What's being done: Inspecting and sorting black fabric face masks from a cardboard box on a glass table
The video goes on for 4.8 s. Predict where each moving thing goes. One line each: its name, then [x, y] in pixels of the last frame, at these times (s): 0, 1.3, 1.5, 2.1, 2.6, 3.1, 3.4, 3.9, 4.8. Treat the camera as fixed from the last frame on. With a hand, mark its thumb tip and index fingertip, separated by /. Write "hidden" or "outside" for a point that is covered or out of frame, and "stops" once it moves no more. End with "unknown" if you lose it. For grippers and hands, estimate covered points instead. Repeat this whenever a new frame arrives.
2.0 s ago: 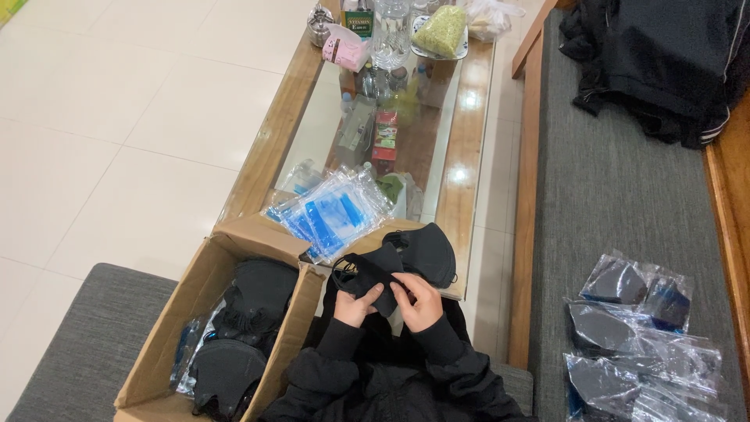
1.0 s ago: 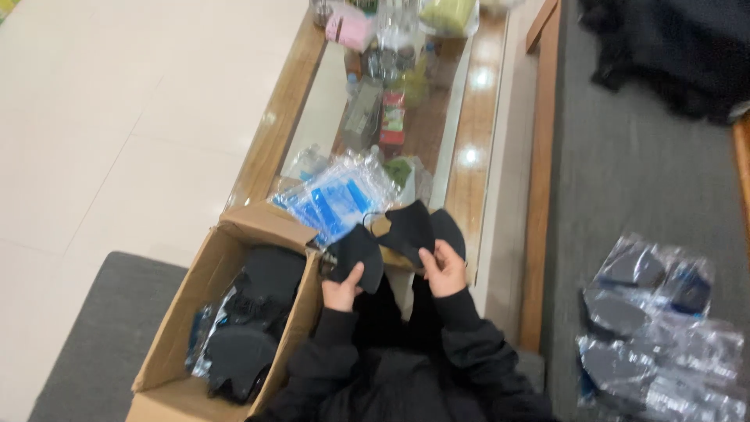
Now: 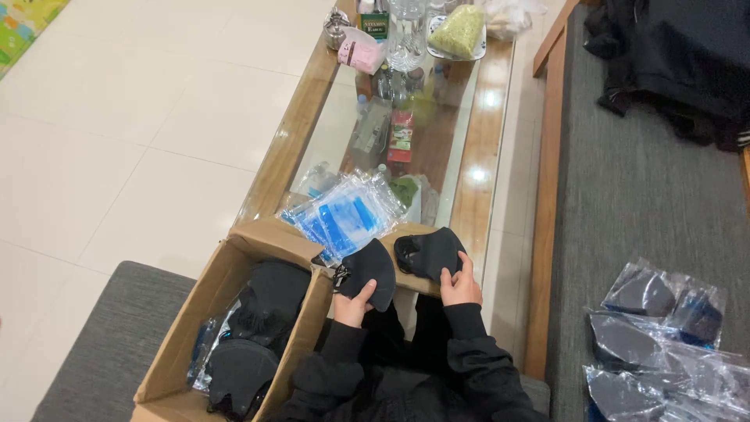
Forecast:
small bunch of black face masks: [366, 273] [394, 286] [401, 289] [393, 297] [374, 284] [373, 286] [370, 285] [370, 280] [371, 276]
black face mask: hidden hidden hidden hidden [389, 274] [387, 271] [388, 270] [386, 269] [433, 252]
left hand: [378, 280]/[365, 276] [405, 291]/[398, 287] [406, 298]/[400, 294] [405, 294]/[401, 292] [391, 284]/[385, 284] [396, 287]/[387, 280] [395, 289]/[386, 280] [389, 288]/[378, 279] [383, 288]/[367, 280]
right hand: [447, 270]/[460, 254] [409, 281]/[416, 257] [418, 277]/[423, 252] [414, 276]/[413, 272] [401, 290]/[402, 277] [409, 287]/[406, 283] [405, 288]/[403, 281] [412, 278]/[410, 271] [451, 267]/[462, 253]

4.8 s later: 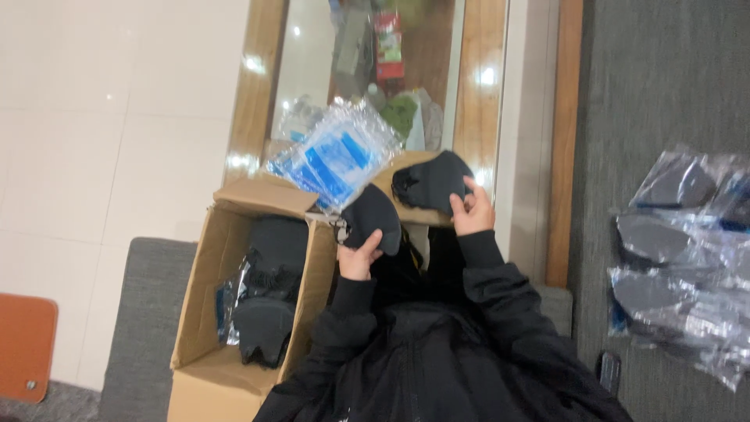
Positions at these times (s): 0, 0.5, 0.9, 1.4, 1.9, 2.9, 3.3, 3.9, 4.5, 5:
small bunch of black face masks: [370, 219] [378, 216] [378, 218] [379, 229] [381, 238] [404, 237] [413, 233] [412, 250] [409, 257] [387, 243]
left hand: [384, 230]/[368, 224] [389, 229]/[377, 223] [390, 230]/[378, 222] [383, 241]/[383, 230] [386, 250]/[389, 241] [416, 249]/[398, 235] [420, 254]/[395, 238] [420, 249]/[411, 242] [416, 254]/[414, 248] [400, 243]/[392, 237]
right hand: [454, 197]/[464, 180] [453, 196]/[469, 173] [428, 202]/[433, 174] [429, 204]/[434, 179] [427, 204]/[431, 179] [410, 244]/[412, 236] [419, 237]/[423, 222] [420, 241]/[421, 218] [418, 240]/[417, 237] [409, 255]/[407, 249]

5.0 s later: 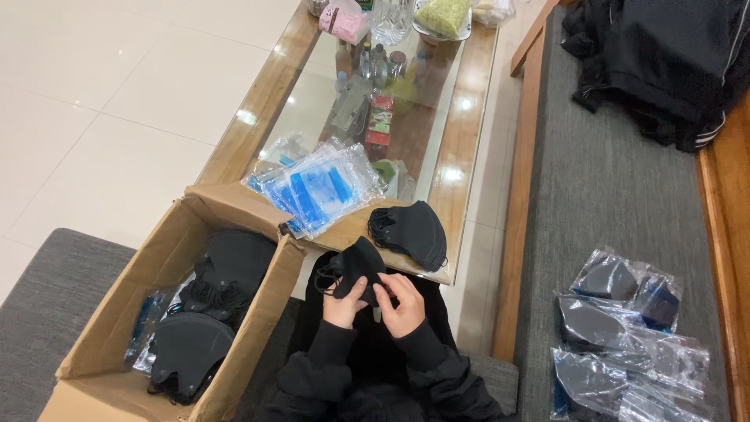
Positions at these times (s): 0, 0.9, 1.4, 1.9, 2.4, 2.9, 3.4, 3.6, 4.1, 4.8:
black face mask: [364, 265] [410, 228] stops
left hand: [366, 277]/[359, 271] [362, 289]/[349, 280] [375, 282]/[363, 278] [378, 285]/[368, 278] [377, 289]/[373, 293] [376, 286]/[375, 299] [377, 286]/[376, 297] [374, 285]/[373, 293] [372, 282]/[371, 284] [370, 285]/[368, 284]
right hand: [377, 283]/[376, 277] [429, 244]/[433, 238] [429, 240]/[436, 229] [429, 240]/[432, 228] [428, 240]/[431, 228] [430, 240]/[432, 228] [411, 253]/[404, 245] [393, 262]/[383, 253] [382, 276]/[380, 262] [380, 275]/[380, 269]

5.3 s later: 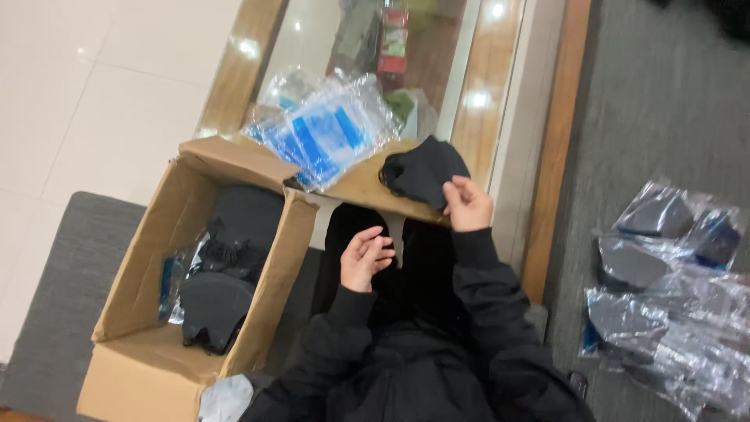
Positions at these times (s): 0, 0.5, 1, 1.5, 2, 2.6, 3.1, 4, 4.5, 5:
stack of black face masks: [424, 173] [427, 176] [421, 180] [422, 180] [421, 182] [430, 191] [431, 191] [433, 195] stops
left hand: [381, 238]/[380, 231] [384, 241]/[385, 233] [384, 242]/[387, 233] [383, 242]/[389, 234] [390, 244]/[394, 233] [413, 191]/[416, 151] [421, 203]/[431, 162] [417, 204]/[443, 168] [410, 205]/[445, 169] [418, 203]/[444, 166]
right hand: [448, 184]/[450, 179] [458, 184]/[473, 171] [438, 188]/[474, 165] [435, 185]/[461, 170] [436, 189]/[462, 177] [427, 202]/[446, 182] [435, 201]/[449, 181] [441, 206]/[445, 186] stops

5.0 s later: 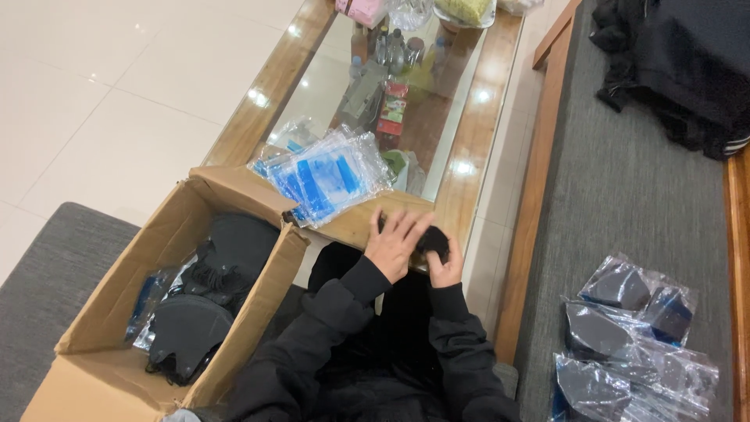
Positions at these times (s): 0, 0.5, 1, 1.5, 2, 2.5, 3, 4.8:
stack of black face masks: [424, 239] [408, 252] [405, 255] [422, 252] [426, 252] [422, 252] [402, 244] [430, 223]
clear plastic bag with blue print: hidden hidden hidden hidden [333, 165] [332, 165] [329, 166] [361, 157]
left hand: [407, 245]/[434, 213] [413, 242]/[388, 215] [388, 225]/[400, 223] [377, 203]/[369, 187] [355, 196]/[353, 180] [348, 181]/[347, 183] [316, 172]/[314, 169] [354, 187]/[371, 170]
right hand: [430, 249]/[434, 233] [416, 262]/[418, 241] [413, 264]/[417, 243] [433, 257]/[435, 248] [434, 259]/[440, 240] [429, 257]/[434, 236] [411, 249]/[417, 226] [455, 230]/[445, 205]

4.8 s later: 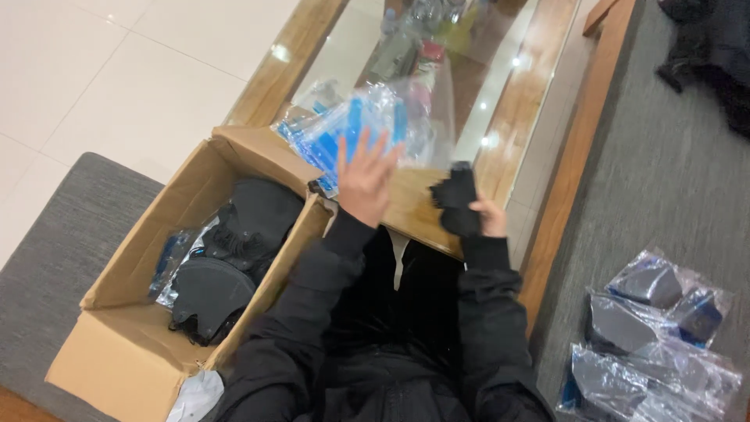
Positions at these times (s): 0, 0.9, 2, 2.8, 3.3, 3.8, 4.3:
stack of black face masks: [456, 200] [486, 214] [474, 215] [445, 224] [448, 219] [433, 242] [424, 234]
clear plastic bag with blue print: [396, 127] [423, 184] [448, 177] [422, 204] [438, 212] [435, 241] [426, 232]
left hand: [385, 159]/[406, 141] [443, 205]/[437, 199] [466, 228]/[475, 204] [437, 223]/[422, 198] [425, 221]/[419, 200] [428, 238]/[428, 219] [420, 220]/[419, 207]
right hand: [482, 209]/[473, 182] [492, 218]/[508, 189] [483, 215]/[489, 189] [461, 240]/[474, 208] [468, 232]/[478, 212] [446, 246]/[457, 216] [485, 229]/[499, 214]

